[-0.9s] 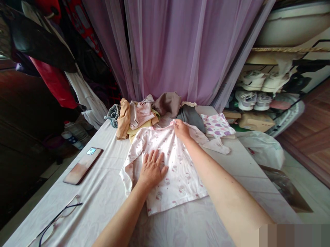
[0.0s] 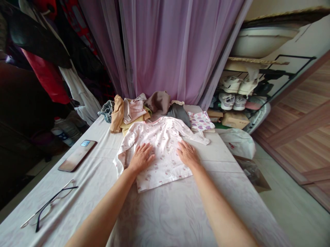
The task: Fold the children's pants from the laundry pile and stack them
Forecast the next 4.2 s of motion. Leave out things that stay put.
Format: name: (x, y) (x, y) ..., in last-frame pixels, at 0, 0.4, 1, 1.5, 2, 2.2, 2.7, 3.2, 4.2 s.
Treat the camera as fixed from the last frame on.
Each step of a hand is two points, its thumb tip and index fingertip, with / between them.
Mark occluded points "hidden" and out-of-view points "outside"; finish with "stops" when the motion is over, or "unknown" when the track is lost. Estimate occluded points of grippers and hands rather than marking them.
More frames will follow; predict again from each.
left hand: (153, 156)/(153, 148) (156, 175)/(156, 159) (157, 183)/(159, 165) (156, 187)/(161, 170) (155, 189)/(154, 181) (155, 186)/(153, 183) (158, 171)/(161, 165) (159, 167)/(154, 155) (153, 152)/(145, 144)
right hand: (179, 150)/(179, 143) (194, 152)/(195, 155) (193, 154)/(195, 158) (172, 160)/(171, 152) (171, 179)/(171, 175) (172, 178)/(171, 178) (168, 168)/(162, 159) (182, 158)/(182, 150) (163, 149)/(163, 142)

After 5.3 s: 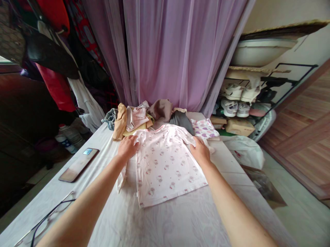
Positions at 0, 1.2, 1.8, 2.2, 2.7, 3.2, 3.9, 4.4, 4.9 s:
pale pink patterned long-sleeve child's shirt: (165, 163) (159, 139) (164, 144) (165, 145) (169, 140) (168, 141) (165, 156) (168, 160) (169, 162)
left hand: (137, 143)/(138, 138) (135, 144)/(134, 147) (136, 161)/(128, 148) (137, 178)/(141, 172) (144, 133)/(144, 133) (137, 149)/(134, 149) (129, 164)/(127, 165) (143, 155)/(146, 154) (154, 142)/(158, 140)
right hand: (191, 144)/(191, 137) (158, 111)/(161, 102) (186, 163)/(185, 160) (190, 169)/(186, 169) (189, 171)/(186, 167) (191, 167)/(187, 167) (200, 182)/(193, 183) (200, 154)/(199, 152) (190, 140)/(192, 142)

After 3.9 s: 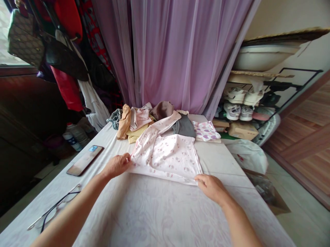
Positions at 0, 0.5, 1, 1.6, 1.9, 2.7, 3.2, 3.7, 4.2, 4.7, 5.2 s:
pale pink patterned long-sleeve child's shirt: (166, 155) (170, 160) stops
left hand: (131, 161)/(130, 162) (145, 154)/(148, 153) (156, 142)/(160, 140) (155, 140)/(155, 134) (162, 145)/(162, 139) (174, 167)/(173, 156) (176, 179)/(174, 159) unknown
right hand: (200, 182)/(193, 183) (201, 155)/(200, 153) (191, 141)/(194, 143) (196, 142)/(197, 139) (178, 146)/(178, 140) (182, 163)/(183, 154) (190, 174)/(189, 164) (192, 173)/(190, 166) stops

